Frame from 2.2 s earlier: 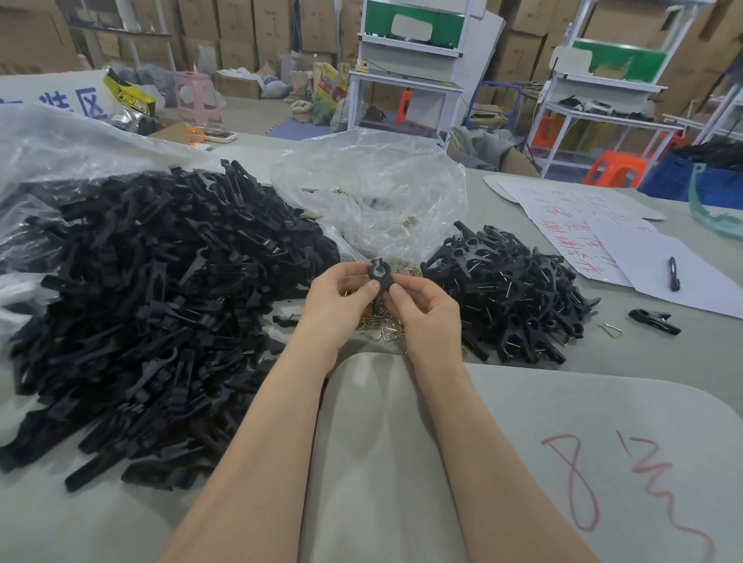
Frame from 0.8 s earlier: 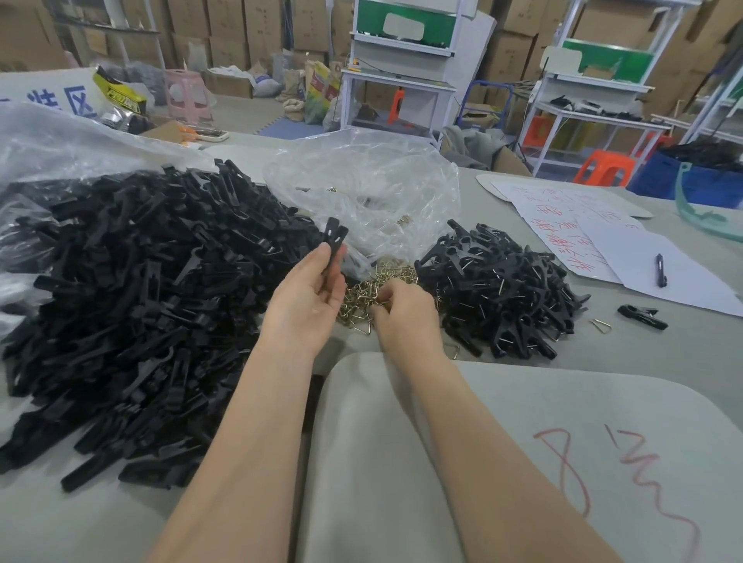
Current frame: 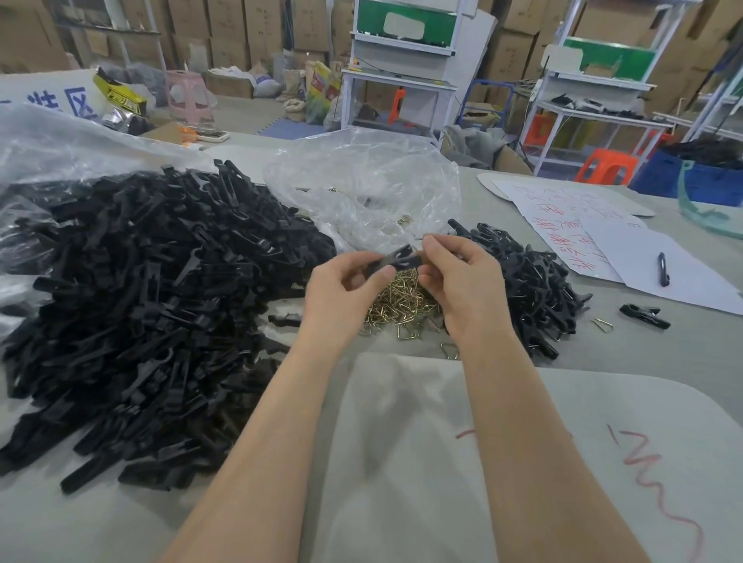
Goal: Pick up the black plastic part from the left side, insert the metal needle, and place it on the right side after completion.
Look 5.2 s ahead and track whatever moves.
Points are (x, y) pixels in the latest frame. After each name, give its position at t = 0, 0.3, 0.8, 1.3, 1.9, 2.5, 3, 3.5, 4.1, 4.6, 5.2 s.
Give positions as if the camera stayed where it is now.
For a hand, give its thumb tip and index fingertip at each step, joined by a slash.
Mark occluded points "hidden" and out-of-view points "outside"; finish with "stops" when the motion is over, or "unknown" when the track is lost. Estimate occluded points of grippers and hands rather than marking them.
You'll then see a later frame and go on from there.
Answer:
black plastic clip: (392, 261) (386, 279) (389, 284) (390, 293) (398, 296) (425, 298) (419, 309) (455, 214) hidden hidden hidden
brass wire spring: (419, 253) (412, 257) (405, 274) (407, 284) (410, 292) (435, 292) hidden hidden hidden hidden hidden
left hand: (390, 270)/(388, 257) (395, 291)/(383, 283) (386, 295)/(380, 284) (389, 306)/(380, 293) (398, 309)/(389, 298) (424, 311)/(421, 294) (425, 320)/(421, 304) (364, 244)/(341, 220) (229, 229)/(234, 213) (254, 229)/(254, 210) (375, 282)/(371, 273)
right hand: (423, 241)/(421, 238) (418, 254)/(414, 249) (406, 266)/(406, 266) (407, 278)/(408, 283) (410, 281)/(410, 286) (430, 278)/(386, 312) (423, 291)/(388, 314) (457, 204)/(470, 218) (303, 299)/(297, 283) (300, 340)/(297, 331) (383, 294)/(377, 287)

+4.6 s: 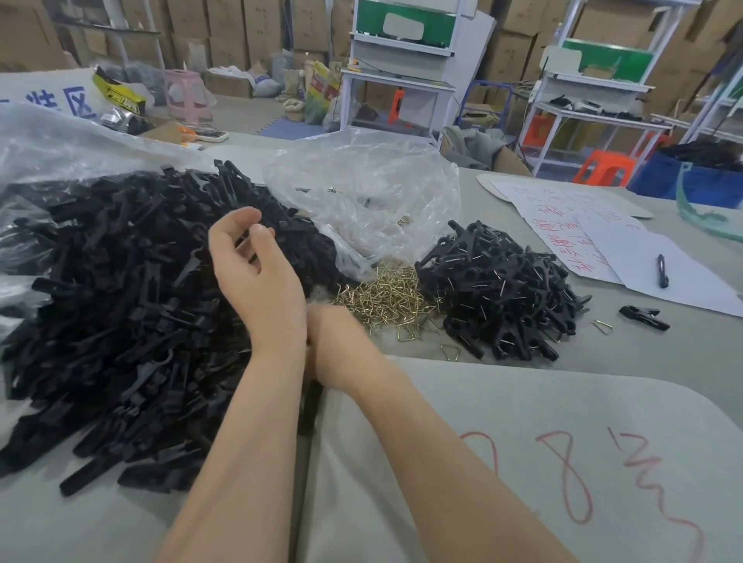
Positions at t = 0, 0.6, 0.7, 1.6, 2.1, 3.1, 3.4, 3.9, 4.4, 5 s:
black plastic clip: hidden (384, 295) (383, 295) (378, 285) (391, 294) (351, 261) (370, 262) (381, 285) (393, 287) (420, 298)
brass wire spring: hidden hidden hidden hidden hidden (416, 332) (406, 266) (419, 263) (409, 277) (429, 290)
left hand: (255, 230)/(256, 212) (376, 283)/(372, 275) (372, 282)/(367, 276) (374, 287)/(372, 279) (395, 292)/(395, 271) (341, 251)/(355, 263) (359, 263)/(366, 266) (393, 296)/(381, 285) (395, 299)/(390, 286) (422, 317)/(419, 301)
right hand: (301, 341)/(298, 332) (384, 295)/(378, 288) (391, 292)/(385, 282) (388, 294)/(383, 273) (402, 290)/(389, 278) (420, 340)/(422, 326) (411, 264)/(407, 260) (427, 258)/(426, 255) (411, 265)/(414, 270) (422, 285)/(401, 304)

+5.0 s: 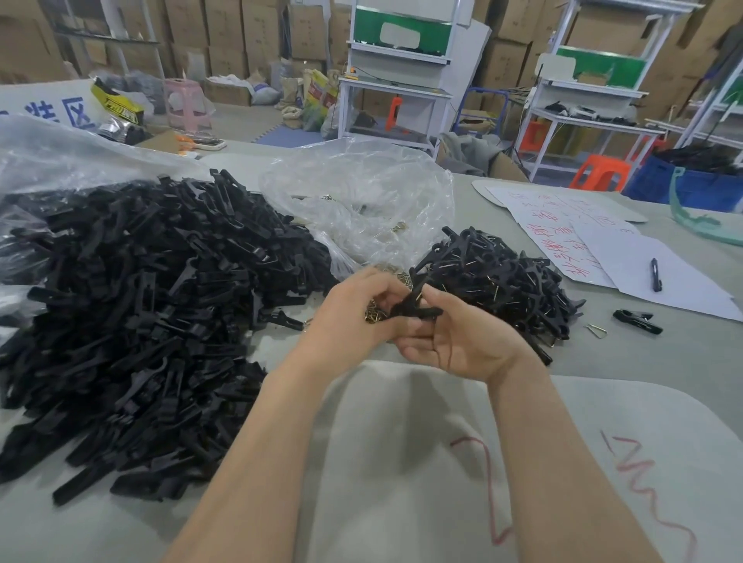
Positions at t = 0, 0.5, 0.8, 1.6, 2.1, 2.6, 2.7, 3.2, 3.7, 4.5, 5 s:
black plastic clip: (412, 304) (402, 322) (390, 308) hidden hidden hidden hidden hidden hidden hidden hidden
black plastic clip: hidden hidden hidden hidden hidden hidden hidden (379, 262) (357, 259) (377, 278) (375, 267)
left hand: (414, 323)/(411, 307) (410, 333)/(413, 313) (401, 323)/(389, 308) (230, 230)/(232, 213) (256, 202)/(255, 176) (256, 211)/(256, 187) (263, 222)/(263, 200) (360, 269)/(362, 258) (335, 251)/(348, 248) (369, 282)/(369, 279) (364, 273)/(366, 272)
right hand: (415, 291)/(394, 310) (408, 310)/(380, 320) (405, 283)/(389, 311) (283, 320)/(283, 303) unknown

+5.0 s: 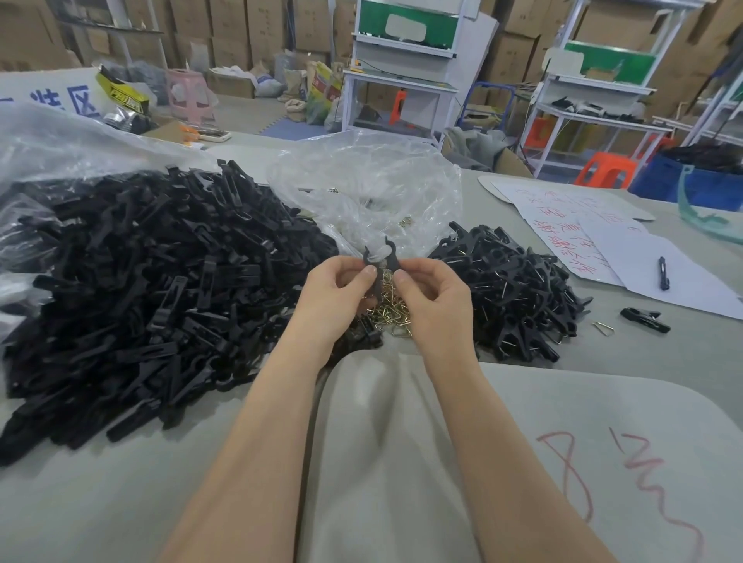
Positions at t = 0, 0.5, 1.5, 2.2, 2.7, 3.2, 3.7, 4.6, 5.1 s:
black plastic clip: (383, 261) (382, 267) (327, 234) (354, 246) (362, 251) (402, 268) (390, 280) (396, 286) (414, 289)
brass wire spring: hidden hidden hidden hidden (405, 308) (410, 251) (410, 274) (411, 279) (423, 281)
left hand: (372, 267)/(374, 266) (376, 271)/(379, 267) (324, 225)/(319, 237) (345, 244)/(353, 244) (357, 261)/(362, 262) (401, 287)/(397, 278) (388, 293)/(390, 278) (395, 301)/(397, 287) (414, 304)/(418, 290)
right hand: (396, 273)/(395, 263) (396, 275)/(388, 266) (365, 310)/(378, 299) (379, 316)/(389, 302) (410, 295)/(404, 294) (416, 248)/(416, 245) (412, 262)/(415, 267) (415, 268)/(416, 276) (420, 271)/(422, 280)

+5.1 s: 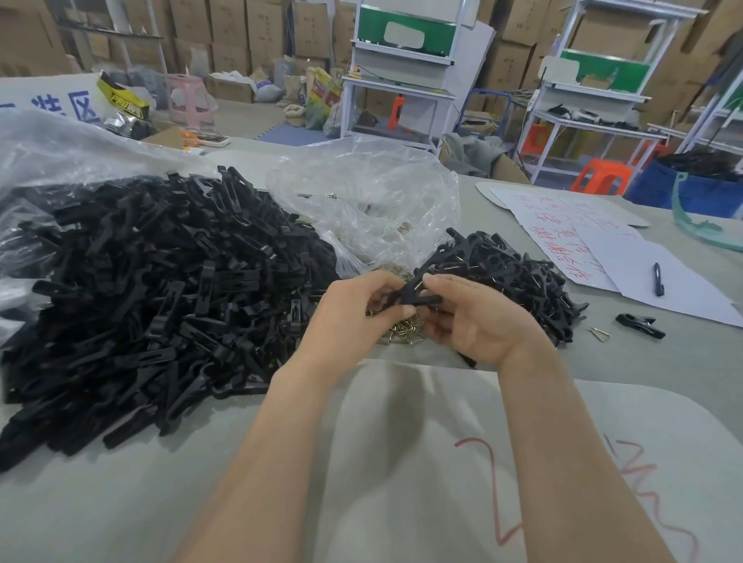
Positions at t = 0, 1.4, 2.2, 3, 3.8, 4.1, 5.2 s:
black plastic clip: (411, 295) (410, 320) hidden hidden hidden hidden hidden
black plastic clip: hidden hidden hidden (339, 303) (343, 279) (297, 241) (378, 277)
left hand: (412, 310)/(415, 296) (416, 330)/(413, 318) (232, 239)/(251, 227) (301, 250)/(304, 244) (334, 257)/(337, 260) (308, 243)/(304, 234) (369, 282)/(388, 296)
right hand: (417, 277)/(419, 286) (415, 300)/(378, 322) (286, 341)/(289, 300) (332, 285)/(330, 266) (354, 288)/(348, 275) (333, 309)/(339, 290) (379, 283)/(381, 283)

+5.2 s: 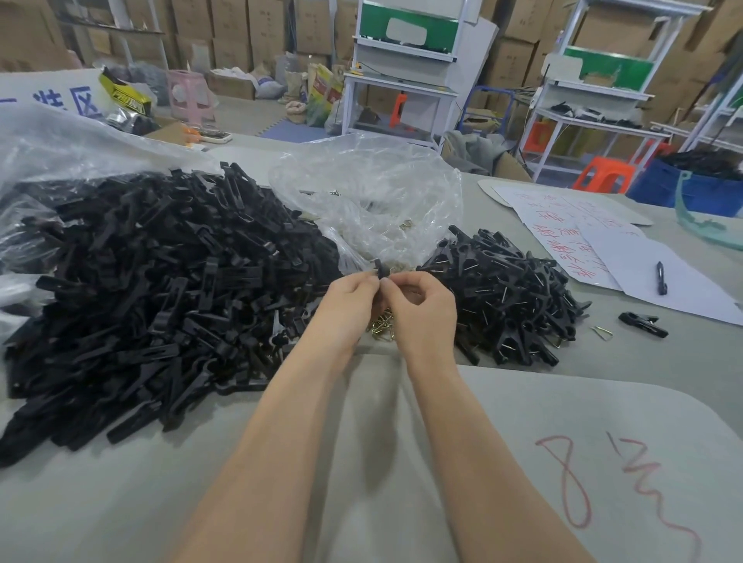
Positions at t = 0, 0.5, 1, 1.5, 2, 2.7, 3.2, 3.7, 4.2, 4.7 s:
black plastic clip: (381, 274) (388, 265) (392, 264) (390, 258) (389, 259) (391, 273) (389, 276) (321, 241) (361, 253) (390, 280)
brass wire spring: hidden hidden hidden hidden hidden hidden hidden hidden (399, 276) (423, 267)
left hand: (372, 279)/(391, 294) (374, 275)/(378, 272) (383, 268)/(387, 270) (390, 270)/(395, 273) (383, 267)/(397, 275) (392, 269)/(395, 259) (376, 279)/(381, 275) (318, 243)/(329, 249) (353, 260)/(361, 257) (392, 297)/(384, 283)
right hand: (382, 280)/(384, 280) (398, 272)/(400, 257) (400, 270)/(395, 253) (400, 264)/(400, 250) (402, 267)/(396, 251) (398, 265)/(397, 258) (395, 245)/(394, 259) (352, 329)/(354, 317) (406, 270)/(405, 266) (434, 264)/(428, 255)

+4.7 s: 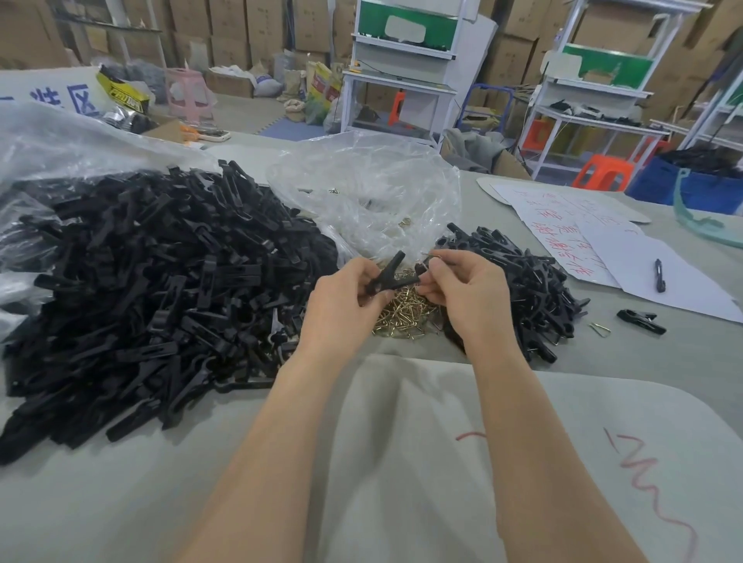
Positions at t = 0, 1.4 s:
black plastic clip: (389, 277) (421, 294)
brass wire spring: (421, 265) (433, 283)
left hand: (391, 295)/(383, 280) (421, 309)/(427, 289)
right hand: (433, 261)/(427, 253) (432, 276)/(404, 298)

